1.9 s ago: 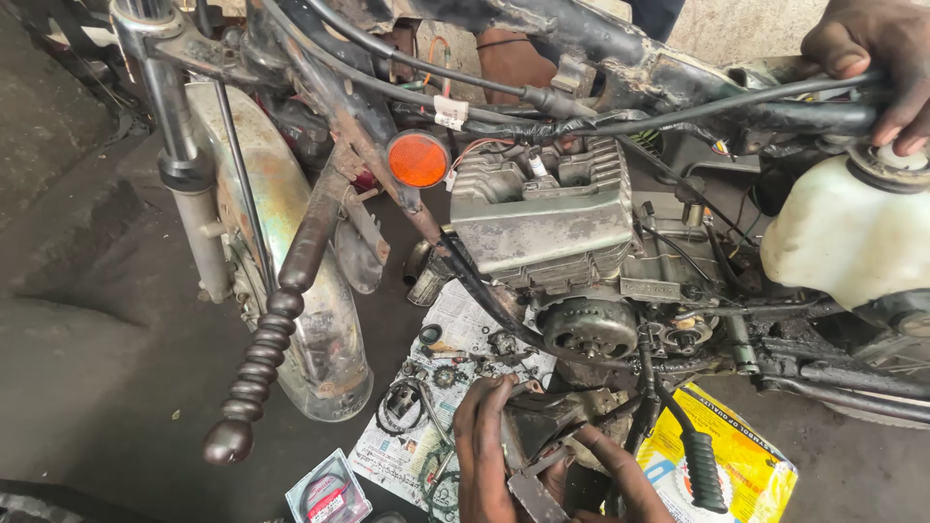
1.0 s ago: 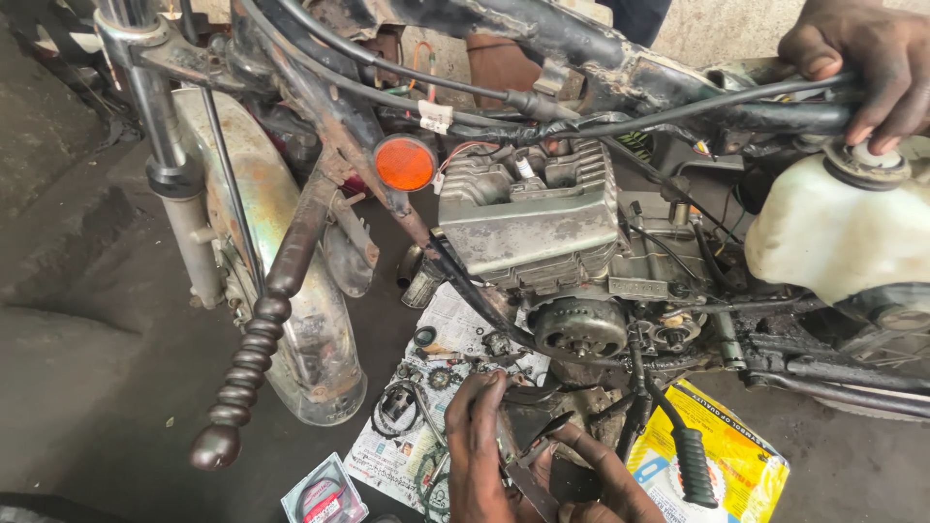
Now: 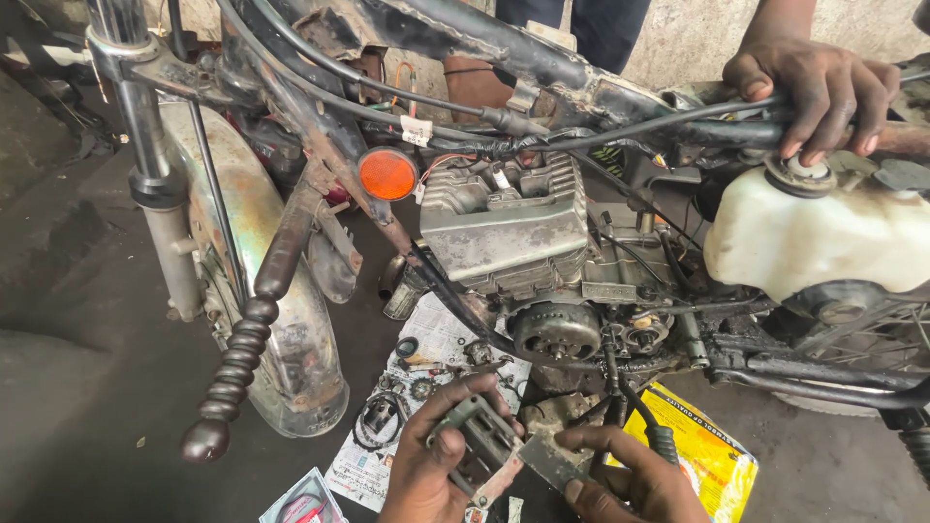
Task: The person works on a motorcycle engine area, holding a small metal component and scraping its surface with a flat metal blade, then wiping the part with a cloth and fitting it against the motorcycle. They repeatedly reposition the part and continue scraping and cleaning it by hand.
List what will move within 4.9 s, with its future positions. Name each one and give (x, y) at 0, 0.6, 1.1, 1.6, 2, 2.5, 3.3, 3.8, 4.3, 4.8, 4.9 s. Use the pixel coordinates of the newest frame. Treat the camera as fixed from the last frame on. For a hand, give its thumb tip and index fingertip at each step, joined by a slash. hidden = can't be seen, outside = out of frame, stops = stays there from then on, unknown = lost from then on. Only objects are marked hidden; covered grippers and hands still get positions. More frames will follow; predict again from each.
small metal reed valve block: (477, 449) (478, 470) (472, 459) (467, 449) (467, 467) (467, 468) (490, 484) (494, 492) (504, 512) outside outside
flat metal scraper blade: (559, 468) (553, 490) (561, 469) (559, 481) (546, 488) (535, 486) (538, 474) (554, 482) (555, 503) (561, 518) (561, 520)
left hand: (449, 428)/(487, 382) (450, 419)/(483, 417) (425, 393)/(459, 397) (433, 397)/(461, 398) (429, 418)/(445, 423) (431, 416)/(452, 422) (459, 435)/(485, 436) (458, 413)/(502, 441) (477, 445)/(492, 447) (489, 450)/(501, 468) (488, 447)/(503, 481)
right hand: (572, 484)/(571, 439) (562, 493)/(555, 465) (568, 486)/(570, 440) (555, 487)/(557, 450) (554, 496)/(548, 464) (558, 493)/(545, 475) (547, 480)/(543, 447) (562, 487)/(558, 456) (576, 511)/(563, 481) outside/(566, 495) outside/(567, 500)

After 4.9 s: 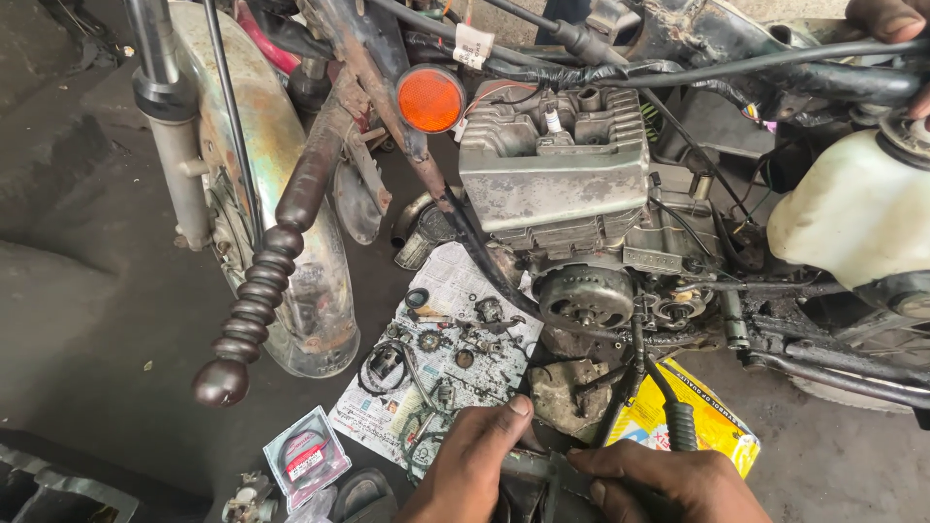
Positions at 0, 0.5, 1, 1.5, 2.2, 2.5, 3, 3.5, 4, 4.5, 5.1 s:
small metal reed valve block: (530, 487) (535, 499) (542, 509) (541, 519) (534, 501) (531, 495) (530, 498) (531, 501) stops
flat metal scraper blade: (578, 487) (579, 501) (579, 510) (580, 506) (582, 500) (573, 488) (570, 492) (566, 496) (567, 497) (561, 495) (557, 495)
left hand: (510, 408)/(518, 443) (529, 410)/(498, 470) (543, 427)/(492, 479) (555, 441)/(504, 501) (533, 415)/(525, 478) (521, 402)/(518, 467) (524, 407)/(501, 462) (531, 415)/(512, 475) (528, 416)/(509, 476) (531, 417)/(498, 471) (529, 418)/(510, 476)
right hand: (605, 496)/(586, 468) (608, 504)/(583, 484) (611, 515)/(586, 501) outside/(589, 513) (611, 505)/(591, 481) (602, 497)/(589, 473) (595, 497)/(582, 474) (598, 497)/(579, 475) (594, 500)/(578, 478) stops

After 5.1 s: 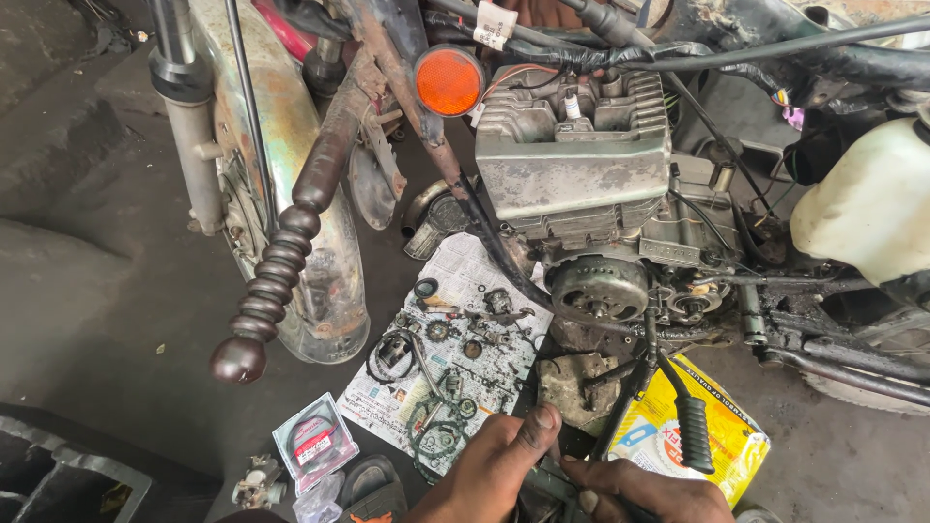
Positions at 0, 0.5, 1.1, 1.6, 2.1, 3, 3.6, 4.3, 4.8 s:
small metal reed valve block: (542, 500) (543, 501) (543, 501) (543, 499) (545, 496) (549, 458) (550, 467) (555, 466) (578, 474)
flat metal scraper blade: (567, 490) (567, 491) (567, 489) (568, 489) (569, 485) (596, 451) (602, 460) (605, 460) (607, 447)
left hand: (541, 411)/(521, 469) (544, 412)/(530, 471) (548, 413)/(529, 474) (548, 416)/(540, 475) (545, 415)/(538, 475) (558, 503)/(561, 404) (561, 508)/(571, 424) (567, 507)/(573, 428) (592, 510)/(592, 435)
right hand: (600, 498)/(581, 473) (596, 497)/(578, 474) (596, 492)/(577, 472) (608, 502)/(583, 477) (592, 491)/(576, 468) (618, 460)/(605, 427) (617, 462)/(608, 427) (619, 461)/(613, 427) (629, 451)/(613, 419)

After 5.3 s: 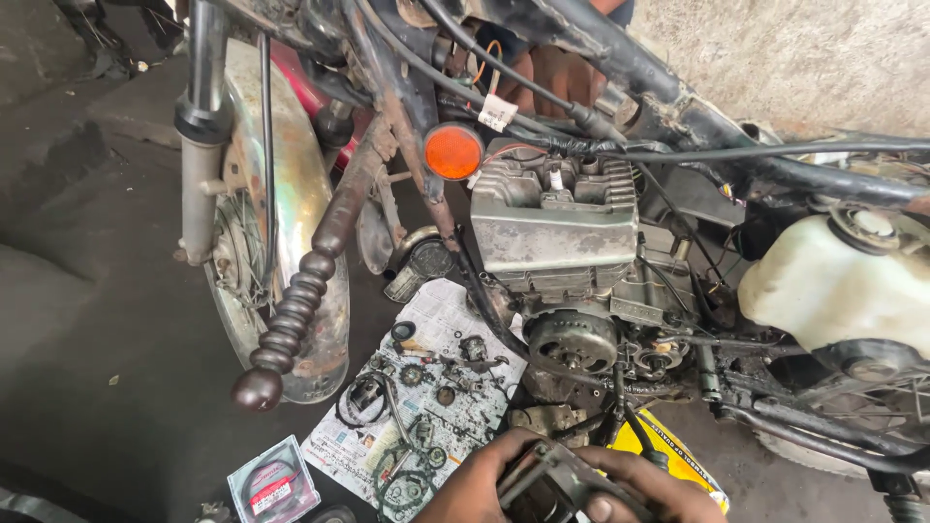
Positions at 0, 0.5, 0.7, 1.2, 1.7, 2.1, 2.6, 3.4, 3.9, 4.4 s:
small metal reed valve block: (549, 485) (509, 441) (514, 456) (527, 482) (531, 479) (533, 482) (533, 484) (546, 512) stops
flat metal scraper blade: (584, 490) (601, 474) (607, 468) (578, 478) (582, 484) (581, 483) (619, 491) (647, 463) (627, 460) (604, 440)
left hand: (552, 520)/(552, 437) (529, 486)/(525, 399) (547, 509)/(541, 415) (548, 513)/(543, 435) (552, 496)/(551, 439) (555, 502)/(552, 439) outside/(536, 418) outside/(569, 444) outside/(576, 464) outside/(571, 475)
right hand: (595, 503)/(588, 456) (680, 467)/(666, 432) (628, 482)/(619, 441) (598, 494)/(592, 460) (610, 492)/(597, 464) (602, 485)/(599, 461) (619, 512)/(619, 470) (629, 478)/(629, 465) (608, 475)/(610, 459) (595, 463)/(598, 454)

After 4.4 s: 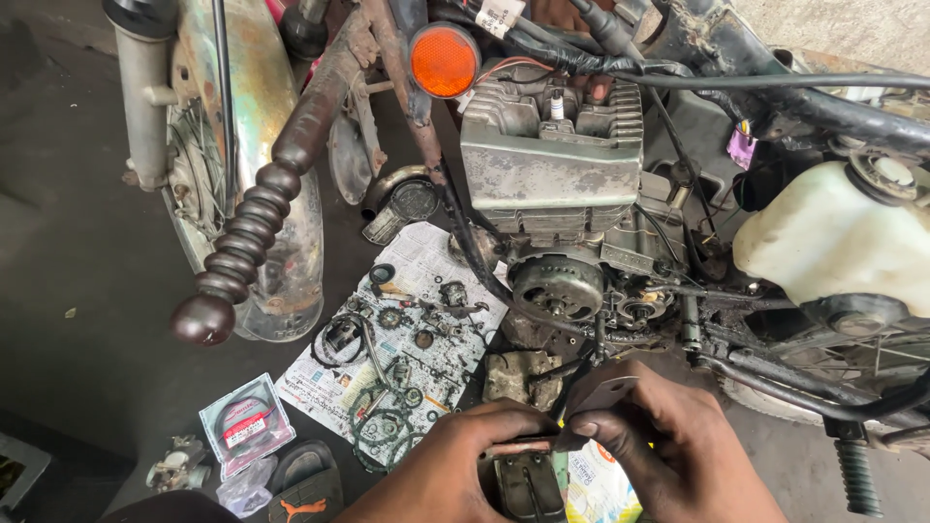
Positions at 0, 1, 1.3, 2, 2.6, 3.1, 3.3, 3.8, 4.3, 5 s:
small metal reed valve block: (525, 479) (523, 483) (523, 487) (526, 480) (527, 480) (522, 463) (503, 443) (506, 449) (494, 392) (490, 381)
flat metal scraper blade: (596, 404) (593, 406) (592, 418) (668, 471) (613, 445) (590, 434) (582, 430) (564, 422) (547, 410) (589, 379)
left hand: outside/(555, 438) outside/(545, 427) outside/(545, 437) outside/(540, 415) outside/(553, 412) outside/(546, 405) outside/(544, 399) (541, 517)/(513, 377) (487, 398)/(503, 347) (453, 328)/(491, 321)
right hand: (584, 428)/(587, 418) (580, 432)/(584, 425) (579, 450)/(582, 441) (641, 473)/(656, 458) (597, 451)/(603, 438) (591, 449)/(590, 426) (564, 466)/(571, 447) (544, 440)/(546, 401) (546, 407)/(549, 377) (571, 383)/(577, 361)

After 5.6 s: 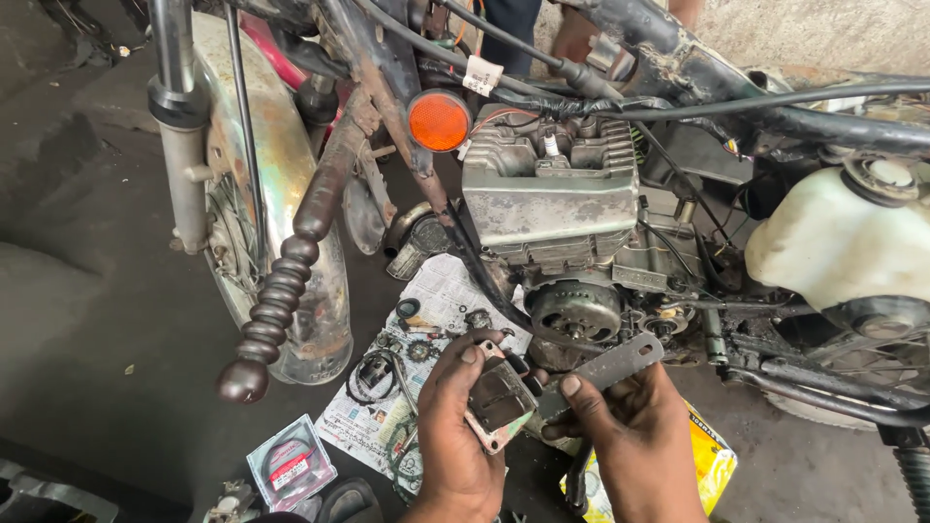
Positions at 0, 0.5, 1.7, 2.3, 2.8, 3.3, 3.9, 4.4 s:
small metal reed valve block: (498, 397) (501, 394) (509, 393) (513, 392) (513, 390) (517, 380) (520, 388) (516, 387)
left hand: (468, 353)/(496, 338) (464, 353)/(491, 336) (474, 357)/(496, 340) (475, 357)/(495, 338) (475, 355)/(493, 336) (484, 341)/(511, 320) (485, 346)/(516, 326) (479, 351)/(506, 325)
right hand: (571, 382)/(586, 351) (562, 385)/(588, 346) (562, 388)/(576, 360) (563, 386)/(577, 362) (561, 387)/(577, 363) (585, 386)/(592, 377) (574, 396)/(574, 378) (566, 392)/(563, 381)

